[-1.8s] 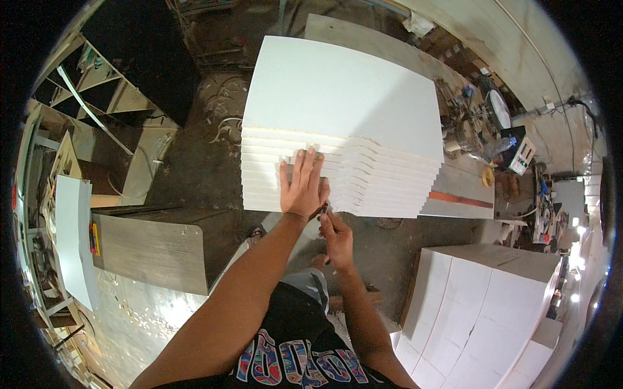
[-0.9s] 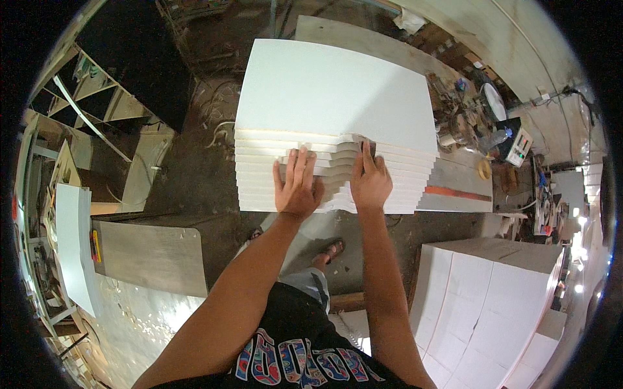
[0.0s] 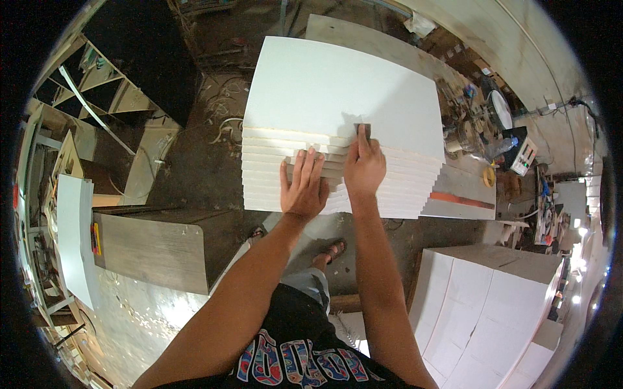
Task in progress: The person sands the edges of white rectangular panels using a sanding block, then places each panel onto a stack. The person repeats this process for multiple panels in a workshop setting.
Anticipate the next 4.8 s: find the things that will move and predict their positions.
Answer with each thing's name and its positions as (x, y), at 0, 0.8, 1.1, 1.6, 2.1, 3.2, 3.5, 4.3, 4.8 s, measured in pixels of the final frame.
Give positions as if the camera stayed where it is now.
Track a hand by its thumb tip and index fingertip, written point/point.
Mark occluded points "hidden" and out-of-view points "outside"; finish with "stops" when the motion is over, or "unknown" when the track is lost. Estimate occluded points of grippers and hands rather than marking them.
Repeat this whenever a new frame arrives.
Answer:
small brown sanding block: (363, 132) (360, 146) (361, 137) (375, 137) (371, 139) (362, 150) (350, 155) (348, 151) (338, 231)
right hand: (355, 144)/(361, 130) (353, 161)/(356, 143) (358, 149)/(361, 134) (368, 147)/(375, 131) (364, 149)/(371, 132) (356, 163)/(361, 145) (344, 168)/(349, 152) (342, 166)/(350, 147) (335, 239)/(339, 224)

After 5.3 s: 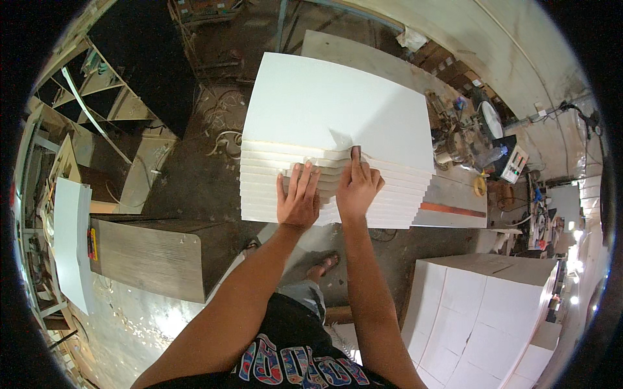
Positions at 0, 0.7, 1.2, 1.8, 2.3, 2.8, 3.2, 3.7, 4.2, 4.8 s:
small brown sanding block: (355, 154) (341, 224) (337, 199) (332, 216) (332, 240) (327, 245) (362, 203) (339, 230) (343, 161) (338, 177)
right hand: (349, 167)/(356, 151) (336, 234)/(342, 220) (334, 211)/(339, 195) (327, 230)/(331, 213) (325, 250)/(332, 235) (325, 255)/(329, 238) (351, 218)/(363, 201) (336, 244)/(341, 226) (334, 176)/(346, 156) (334, 192)/(339, 172)

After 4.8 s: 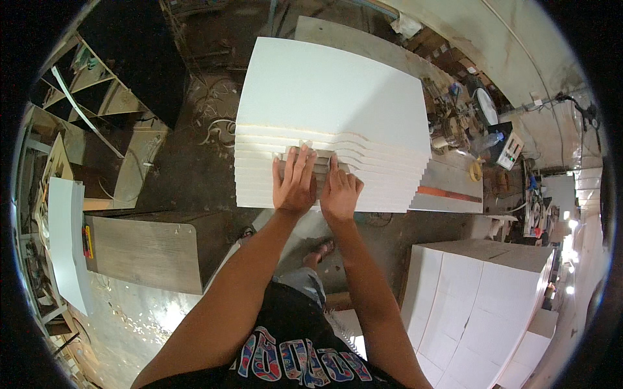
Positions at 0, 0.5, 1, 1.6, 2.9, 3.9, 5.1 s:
small brown sanding block: (334, 160) (338, 158) (359, 157) (347, 152) (336, 166) (332, 187) (333, 202)
right hand: (330, 176)/(335, 155) (334, 174)/(338, 153) (351, 173)/(361, 153) (342, 167)/(348, 148) (331, 182)/(339, 163) (330, 200)/(335, 182) (328, 216)/(334, 198)

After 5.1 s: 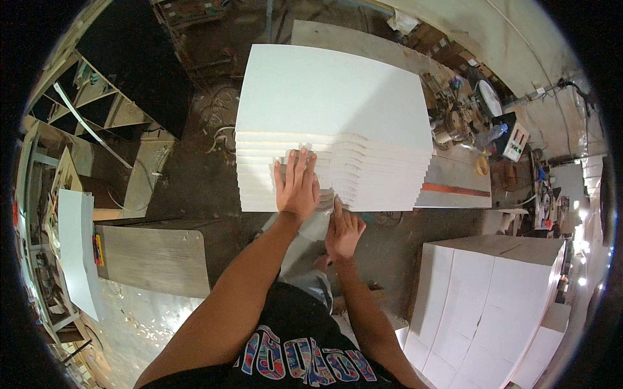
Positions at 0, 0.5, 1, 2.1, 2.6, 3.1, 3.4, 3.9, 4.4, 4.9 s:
small brown sanding block: (337, 203) (330, 226) (326, 203) (331, 195) (333, 217) (326, 220) (335, 203) (333, 210) (346, 216) (333, 201)
right hand: (333, 217)/(338, 199) (329, 236)/(330, 219) (324, 217)/(328, 197) (330, 211)/(335, 193) (329, 228)/(334, 212) (325, 230)/(327, 212) (330, 217)/(336, 200) (330, 223)/(334, 206) (343, 224)/(347, 208) (331, 208)/(338, 192)

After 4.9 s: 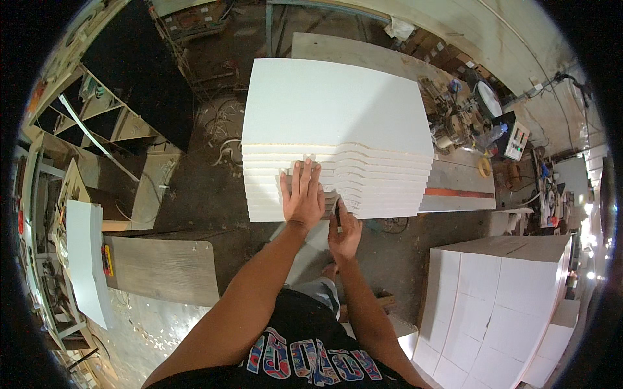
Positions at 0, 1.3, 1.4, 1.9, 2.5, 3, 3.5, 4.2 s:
small brown sanding block: (338, 209) (340, 147) (338, 147) (341, 161) (336, 232) (327, 230) (330, 229) (340, 216)
right hand: (336, 216)/(342, 200) (340, 161)/(344, 142) (339, 161)/(343, 142) (335, 176)/(341, 153) (336, 242)/(337, 222) (330, 243)/(332, 223) (336, 241)/(337, 224) (347, 221)/(353, 210)

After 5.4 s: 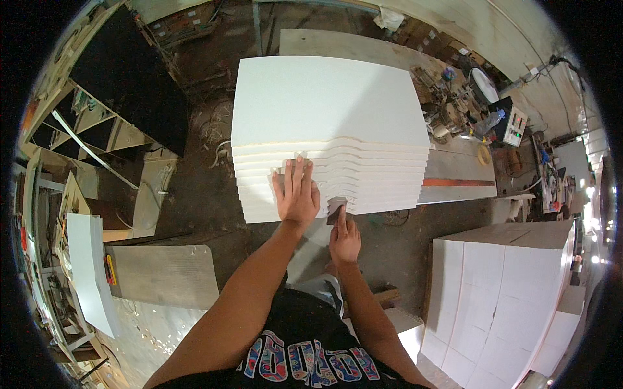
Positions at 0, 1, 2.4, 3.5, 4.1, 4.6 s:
small brown sanding block: (336, 213) (350, 205) (351, 153) (495, 153) (492, 144) hidden
left hand: (312, 184)/(309, 163) (310, 184)/(307, 163) (314, 185)/(310, 163) (299, 188)/(298, 166) (312, 188)/(301, 168) (326, 57)/(311, 62)
right hand: (330, 227)/(345, 204) (343, 220)/(354, 202) (348, 168)/(356, 149) (486, 155)/(494, 152) (357, 199)/(357, 179) (349, 202)/(350, 180)

